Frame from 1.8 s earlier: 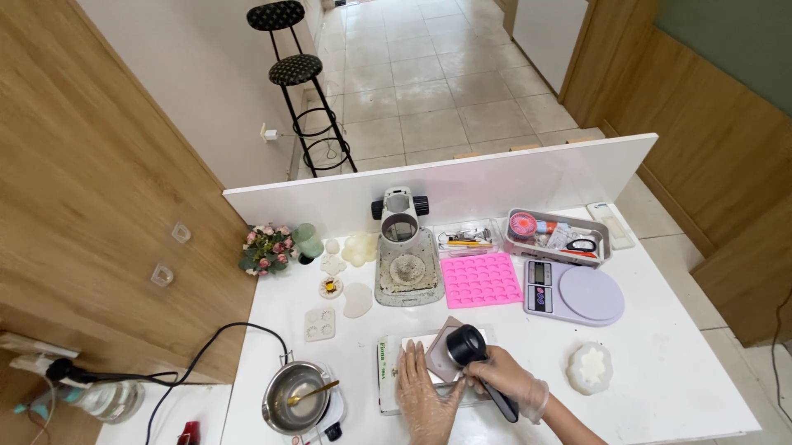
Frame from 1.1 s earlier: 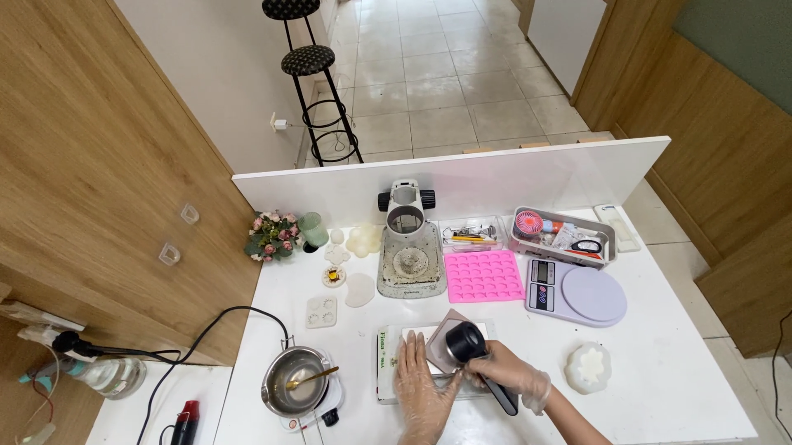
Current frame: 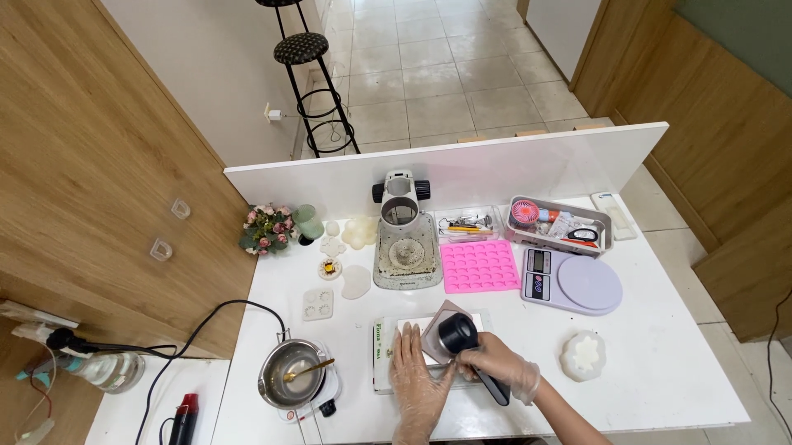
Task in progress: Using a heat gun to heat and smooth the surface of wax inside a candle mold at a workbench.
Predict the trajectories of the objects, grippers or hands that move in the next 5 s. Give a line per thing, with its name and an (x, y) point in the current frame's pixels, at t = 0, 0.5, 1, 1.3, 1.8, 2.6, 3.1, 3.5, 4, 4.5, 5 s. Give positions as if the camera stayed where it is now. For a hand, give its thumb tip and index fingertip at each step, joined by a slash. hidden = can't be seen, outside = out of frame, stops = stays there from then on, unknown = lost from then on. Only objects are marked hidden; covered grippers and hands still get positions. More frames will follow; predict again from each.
black handheld fan: (464, 341) (466, 338) (471, 338) (486, 337) (474, 339) (496, 337) (507, 337) stops
dusty pink rectangular silicone mold with white wax: (438, 331) (438, 331) (438, 331) (438, 331) (438, 331) (438, 331) (443, 334) (447, 335) (447, 333) (450, 333) (455, 342)
left hand: (457, 367)/(414, 325) (459, 365)/(414, 326) (461, 367)/(417, 328) (459, 365)/(415, 328) (460, 371)/(418, 331) (465, 368)/(422, 333) (456, 370)/(429, 335) (462, 372)/(429, 332) (475, 370)/(456, 329) (469, 359)/(432, 315) (472, 352)/(431, 324)
right hand: (460, 354)/(459, 361) (460, 355)/(458, 360) (463, 356)/(461, 363) (480, 350)/(479, 349) (470, 361)/(472, 348) (485, 352)/(485, 349) (498, 346)/(495, 346) stops

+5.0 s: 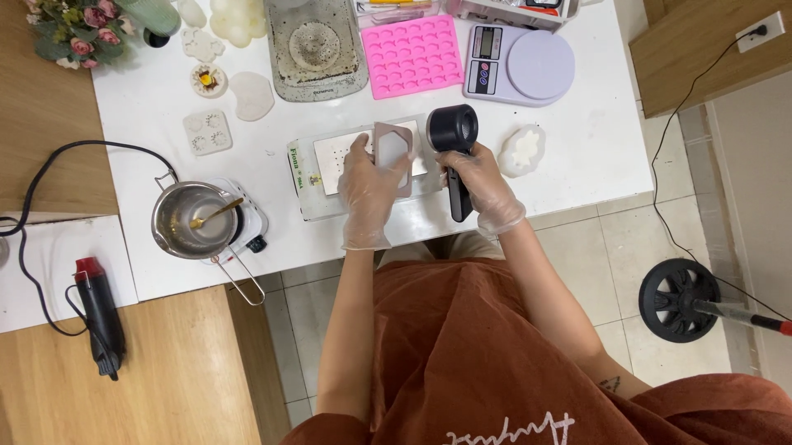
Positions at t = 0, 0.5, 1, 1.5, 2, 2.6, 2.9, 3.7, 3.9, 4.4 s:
black handheld fan: (453, 145) (453, 147) (512, 125) (513, 123) (507, 126) (504, 129) (503, 129) (492, 131) (479, 135) (441, 128)
dusty pink rectangular silicone mold with white wax: (392, 158) (399, 158) (393, 138) (399, 152) (390, 154) (383, 161) (381, 162) (378, 160) (372, 158) (369, 151)
left hand: (412, 163)/(360, 134) (378, 145)/(375, 137) (360, 119)/(378, 109) (370, 122)/(382, 107) (391, 142)/(374, 121) (380, 137)/(374, 128) (379, 136)/(373, 131) (378, 147)/(361, 130) (370, 133)/(362, 123) (389, 183)/(331, 140)
right hand: (443, 154)/(440, 153) (444, 154)/(442, 156) (494, 128)/(490, 131) (497, 130)/(485, 133) (491, 131)/(483, 135) (488, 133)/(481, 139) (486, 134)/(479, 141) (478, 138)/(469, 141) (466, 142)/(457, 146) (429, 139)/(424, 137)

